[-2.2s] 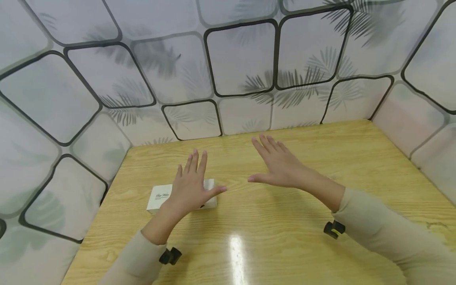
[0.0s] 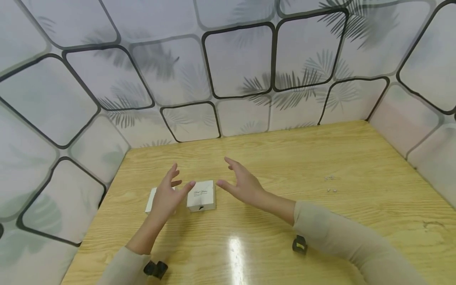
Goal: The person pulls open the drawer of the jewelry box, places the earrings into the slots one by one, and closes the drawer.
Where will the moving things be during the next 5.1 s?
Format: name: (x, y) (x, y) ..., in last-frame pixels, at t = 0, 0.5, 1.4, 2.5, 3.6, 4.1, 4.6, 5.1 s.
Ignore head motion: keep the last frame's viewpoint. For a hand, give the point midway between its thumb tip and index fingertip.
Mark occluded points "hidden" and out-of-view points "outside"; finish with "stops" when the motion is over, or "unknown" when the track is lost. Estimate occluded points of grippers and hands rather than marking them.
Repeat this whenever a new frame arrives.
white drawer-style jewelry box: (201, 196) (201, 196) (201, 196) (200, 194) (204, 194) (206, 193) (210, 193) (213, 195)
left hand: (186, 172) (186, 175) (188, 181) (192, 189) (193, 188) (196, 187) (200, 187) (204, 186)
right hand: (221, 169) (221, 168) (225, 179) (212, 185) (211, 187) (215, 186) (219, 185) (223, 184)

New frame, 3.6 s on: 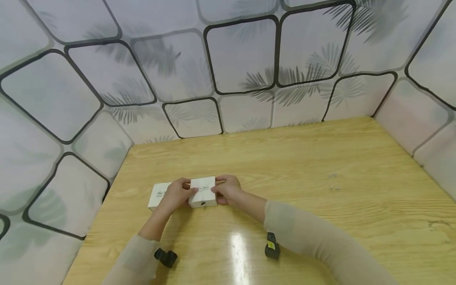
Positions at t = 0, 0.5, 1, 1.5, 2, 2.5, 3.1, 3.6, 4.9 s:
white drawer-style jewelry box: (203, 192) (207, 190) (211, 189) (216, 188) (220, 184) (226, 182) (230, 182) (237, 181) (253, 179)
left hand: (195, 185) (198, 184) (202, 183) (206, 183) (210, 179) (216, 178) (220, 178) (227, 177) (242, 175)
right hand: (213, 184) (217, 183) (221, 182) (225, 180) (229, 178) (235, 176) (240, 175) (247, 174) (263, 172)

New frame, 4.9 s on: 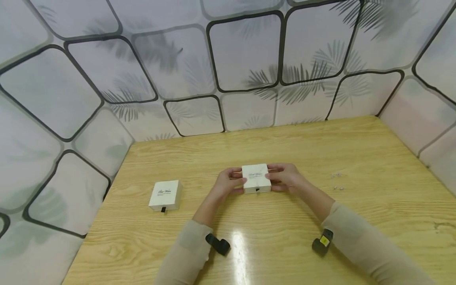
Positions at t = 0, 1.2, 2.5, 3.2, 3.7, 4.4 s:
white drawer-style jewelry box: (256, 178) (266, 176) stops
left hand: (244, 174) (253, 172) stops
right hand: (266, 171) (275, 169) (278, 171) (286, 178) (286, 187) (279, 191)

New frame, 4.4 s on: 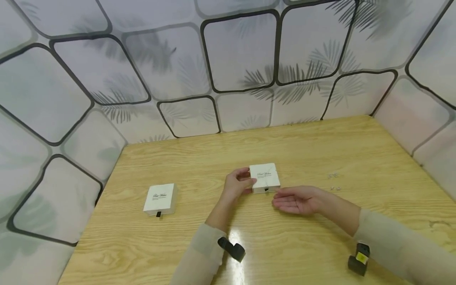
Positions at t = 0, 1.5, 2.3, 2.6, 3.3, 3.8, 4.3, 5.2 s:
right hand: (276, 193) (264, 192) (265, 194) (266, 195) (266, 199) (267, 204) (268, 209) (269, 214)

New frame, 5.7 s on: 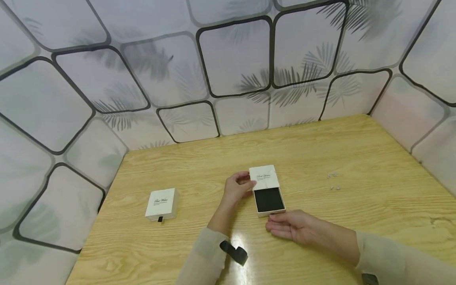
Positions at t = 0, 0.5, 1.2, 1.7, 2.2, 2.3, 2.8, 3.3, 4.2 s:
right hand: (269, 217) (269, 222) (286, 215) (299, 203) (310, 196) (313, 195) (328, 190) (339, 184) (335, 187)

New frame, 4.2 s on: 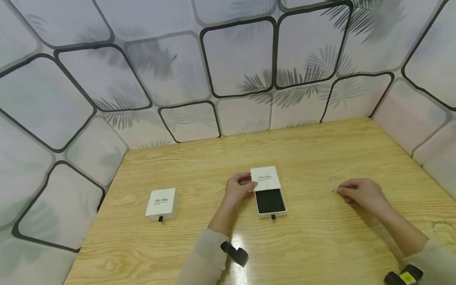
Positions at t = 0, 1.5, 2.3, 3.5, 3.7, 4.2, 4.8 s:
small pearl earring: (338, 190) (333, 189) (326, 190) (312, 188) (310, 187) (304, 185) (293, 185)
right hand: (336, 189) (331, 190) (324, 192) (310, 189) (308, 188) (302, 187) (291, 187)

